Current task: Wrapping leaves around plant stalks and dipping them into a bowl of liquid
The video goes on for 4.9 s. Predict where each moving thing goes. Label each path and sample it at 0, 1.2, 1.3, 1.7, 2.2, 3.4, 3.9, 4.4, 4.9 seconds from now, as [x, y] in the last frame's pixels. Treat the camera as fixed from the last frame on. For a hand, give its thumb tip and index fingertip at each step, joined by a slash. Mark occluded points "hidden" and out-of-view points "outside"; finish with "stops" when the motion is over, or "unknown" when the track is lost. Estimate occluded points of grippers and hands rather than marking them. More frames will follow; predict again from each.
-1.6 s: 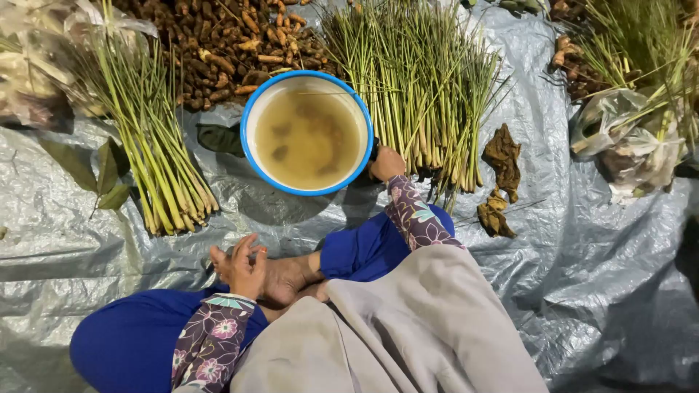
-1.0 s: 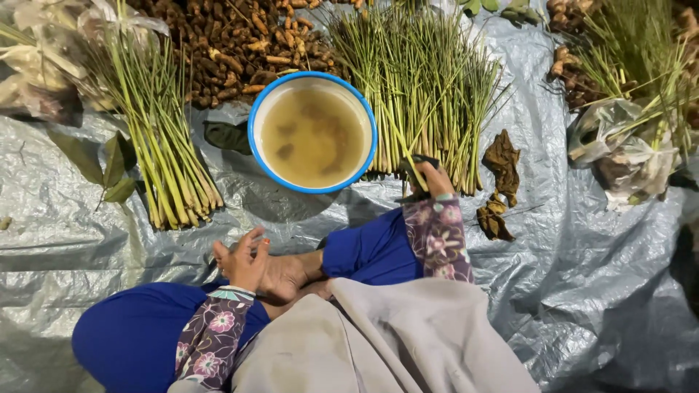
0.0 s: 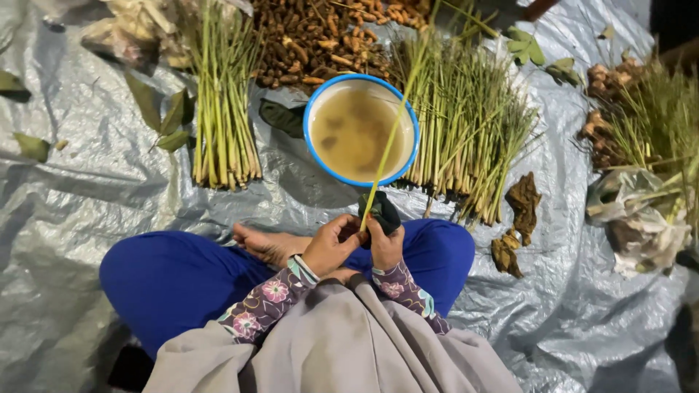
dark green cloth: [379, 210] [337, 195] [344, 186] [348, 181] [337, 193] [362, 176] [341, 190] [361, 177] [368, 174]
lemongrass stalk: [394, 133] [362, 124] [366, 128] [371, 137] [353, 157] [362, 179] [340, 187] [354, 186] [357, 185]
left hand: [369, 237]/[369, 227] [325, 228]/[329, 227] [325, 230]/[328, 229] [324, 243]/[329, 236] [329, 216]/[327, 226] [317, 236]/[325, 232] [331, 208]/[332, 218] [327, 213]/[335, 208] [324, 217]/[332, 211]
right hand: [364, 213]/[366, 212] [336, 183]/[333, 192] [347, 175]/[344, 181] [346, 161]/[343, 166] [337, 183]/[333, 188] [361, 163]/[359, 168] [345, 181]/[343, 184] [361, 164]/[360, 168] [374, 160]/[372, 161]

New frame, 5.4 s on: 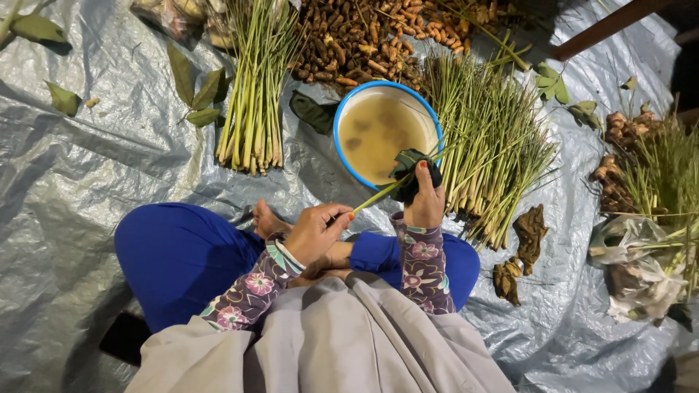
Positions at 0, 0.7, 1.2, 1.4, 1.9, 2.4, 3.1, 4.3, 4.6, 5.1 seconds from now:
dark green cloth: [414, 174] [441, 168] [446, 168] [446, 168] [462, 169] [384, 182] [339, 194] [339, 213] [340, 213] [348, 214]
lemongrass stalk: [394, 187] [400, 189] [401, 191] [400, 191] [373, 199] [306, 147] [327, 151] [298, 134] [295, 134] [281, 165]
left hand: [351, 215]/[358, 212] [332, 222]/[341, 220] [329, 227]/[337, 227] [329, 227]/[336, 225] [321, 220]/[329, 219] [319, 167]/[322, 165] [334, 161]/[337, 162] [306, 144]/[311, 145] [301, 142]/[304, 140] [314, 190]/[322, 186]
right hand: [421, 163]/[417, 162] [454, 155]/[445, 152] [461, 155]/[450, 154] [463, 155]/[453, 156] [489, 153]/[478, 151] [401, 152]/[397, 156] [329, 184]/[328, 185] [332, 195]/[334, 206] [332, 199]/[334, 208] [337, 212]/[339, 214]

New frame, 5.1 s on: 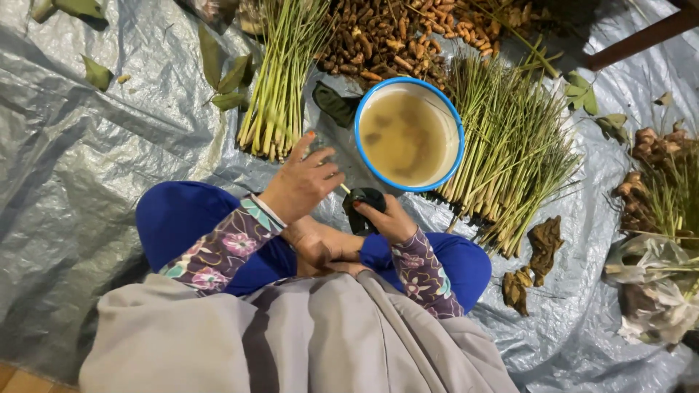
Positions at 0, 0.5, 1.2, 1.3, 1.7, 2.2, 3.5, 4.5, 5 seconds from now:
dark green cloth: [364, 207] [378, 205] [428, 193] [434, 191] [400, 183] [377, 187] [434, 173] [449, 170] [450, 172]
lemongrass stalk: [303, 153] [280, 156] [273, 176] [277, 179] [340, 175] [363, 194] [359, 218] stops
left hand: [333, 180]/[341, 177] [323, 175]/[324, 176] [303, 175]/[312, 174] [304, 178]/[314, 174] [348, 176]/[351, 167] [366, 199]/[372, 197] [365, 216]/[374, 211] stops
right hand: [353, 205]/[355, 207] [367, 206]/[372, 210] [415, 195]/[416, 188] [425, 185]/[427, 178] [413, 172]/[408, 171] [371, 183]/[367, 186] [443, 163]/[436, 162] [450, 165]/[453, 168] [458, 174]/[457, 173]

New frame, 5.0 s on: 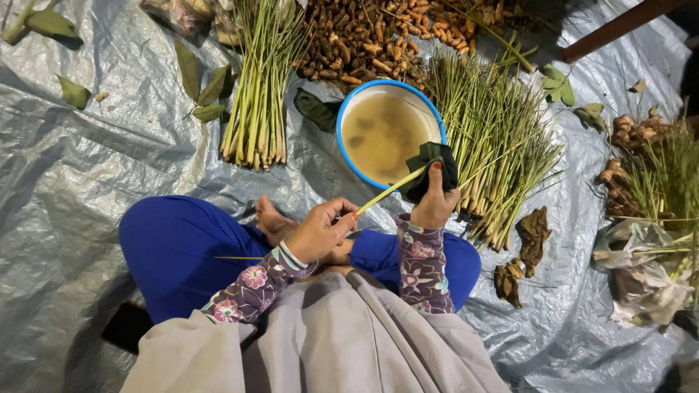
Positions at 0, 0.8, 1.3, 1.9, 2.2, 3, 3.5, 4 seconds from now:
dark green cloth: [430, 169] [422, 181] [408, 181] [392, 186] [405, 182] [425, 182] [427, 180] [373, 190]
lemongrass stalk: [347, 221] [349, 221] [343, 202] [352, 210] [351, 212] [348, 225] [344, 210] [344, 205]
left hand: [354, 217]/[362, 214] [354, 218]/[362, 216] [353, 198]/[356, 189] [362, 205]/[367, 199] [360, 213]/[363, 206] [358, 218]/[365, 219] [354, 208]/[359, 205] [363, 200]/[361, 196]
right hand: [439, 170]/[438, 169] [442, 162]/[426, 162] [438, 175]/[423, 164] [396, 178]/[395, 179] [420, 171]/[417, 173] [448, 168]/[434, 165] [456, 167]/[440, 160] [384, 183]/[380, 184]

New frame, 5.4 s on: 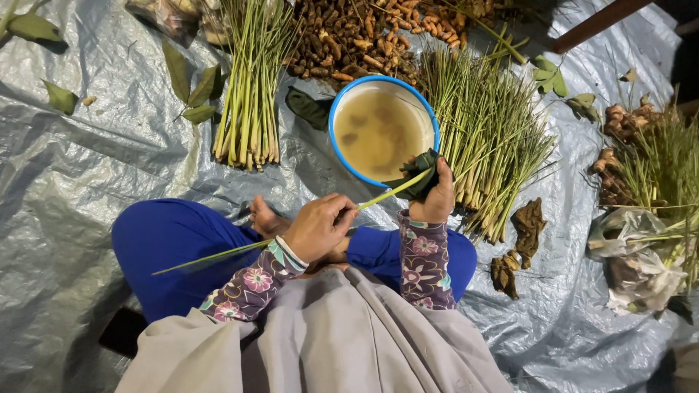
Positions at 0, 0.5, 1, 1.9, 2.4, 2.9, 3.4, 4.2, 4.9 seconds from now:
dark green cloth: [421, 175] [405, 193] [384, 213] [361, 206] [378, 187] [361, 188] [374, 181] [368, 185] [388, 176]
lemongrass stalk: [325, 221] [295, 176] [303, 122] [313, 101] [334, 99] [387, 108] [404, 130] [390, 151] [388, 174]
left hand: [353, 214]/[354, 212] [325, 182]/[326, 183] [314, 151]/[322, 150] [352, 183]/[356, 185] [346, 191]/[347, 198] [350, 207]/[338, 216] [348, 223]/[346, 226] [347, 210]/[353, 202] [338, 213]/[344, 209]
right hand: [441, 158]/[431, 158] [417, 175]/[404, 169] [379, 206]/[380, 200] [354, 197]/[356, 193] [402, 172]/[388, 170] [357, 177]/[356, 183] [375, 164]/[374, 168] [367, 170]/[366, 173] [393, 162]/[392, 163]

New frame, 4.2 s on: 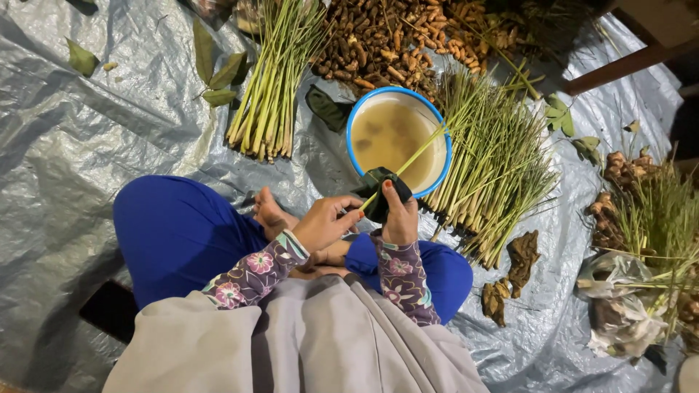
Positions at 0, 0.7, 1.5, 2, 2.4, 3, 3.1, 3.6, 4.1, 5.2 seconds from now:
dark green cloth: [383, 192] [405, 186] [408, 187] [410, 187] [414, 187] [412, 185] [410, 187] [428, 182] [398, 192] [442, 186]
lemongrass stalk: [411, 162] [405, 184] [409, 183] [410, 184] [409, 186] [408, 182] [408, 180] [400, 171] [404, 181] [410, 194]
left hand: [360, 213]/[366, 206] [350, 215]/[357, 212] [355, 215]/[362, 210] [349, 219]/[356, 216] [344, 221]/[351, 218] [338, 221]/[345, 219] [339, 221]/[347, 217] [330, 214]/[338, 216] [336, 217]/[345, 224] [334, 229]/[335, 242]
right hand: [384, 177]/[384, 180] [411, 173]/[410, 174] [419, 168]/[417, 169] [421, 173]/[418, 174] [425, 174]/[423, 176] [421, 176]/[422, 177] [416, 172]/[417, 171] [447, 178]/[434, 168] [407, 180]/[405, 182] [456, 172]/[454, 175]

